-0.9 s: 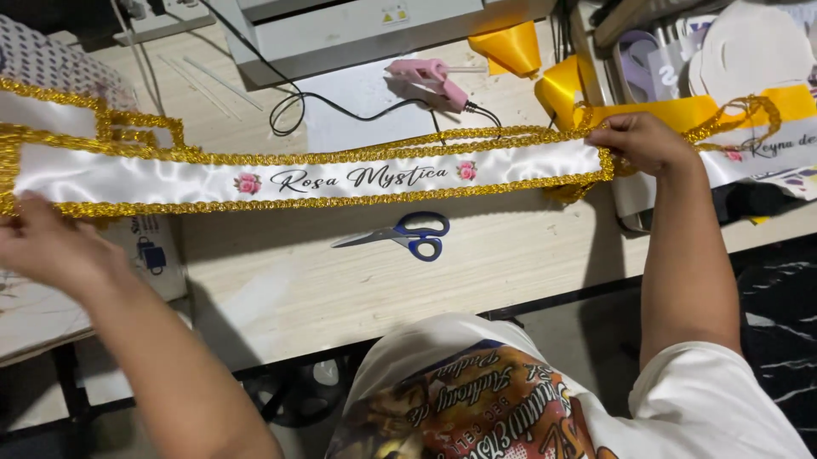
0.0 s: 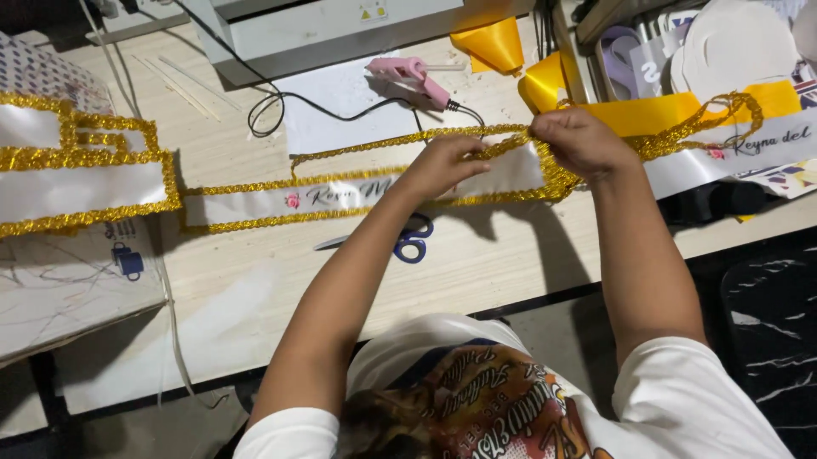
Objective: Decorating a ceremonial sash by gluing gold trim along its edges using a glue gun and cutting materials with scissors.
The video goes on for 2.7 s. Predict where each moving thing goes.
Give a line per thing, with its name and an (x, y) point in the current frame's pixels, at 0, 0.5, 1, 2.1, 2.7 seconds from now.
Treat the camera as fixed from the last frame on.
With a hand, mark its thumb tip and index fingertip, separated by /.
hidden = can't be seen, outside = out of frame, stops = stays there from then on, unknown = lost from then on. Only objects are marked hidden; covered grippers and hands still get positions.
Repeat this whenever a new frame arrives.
left hand: (488, 169)/(487, 142) (412, 158)/(414, 161) (398, 160)/(398, 163) (354, 185)/(355, 184) (279, 199)/(280, 202)
right hand: (541, 123)/(538, 138) (557, 103)/(544, 108) (599, 73)/(531, 104) (428, 177)/(434, 178) (476, 138)/(475, 143)

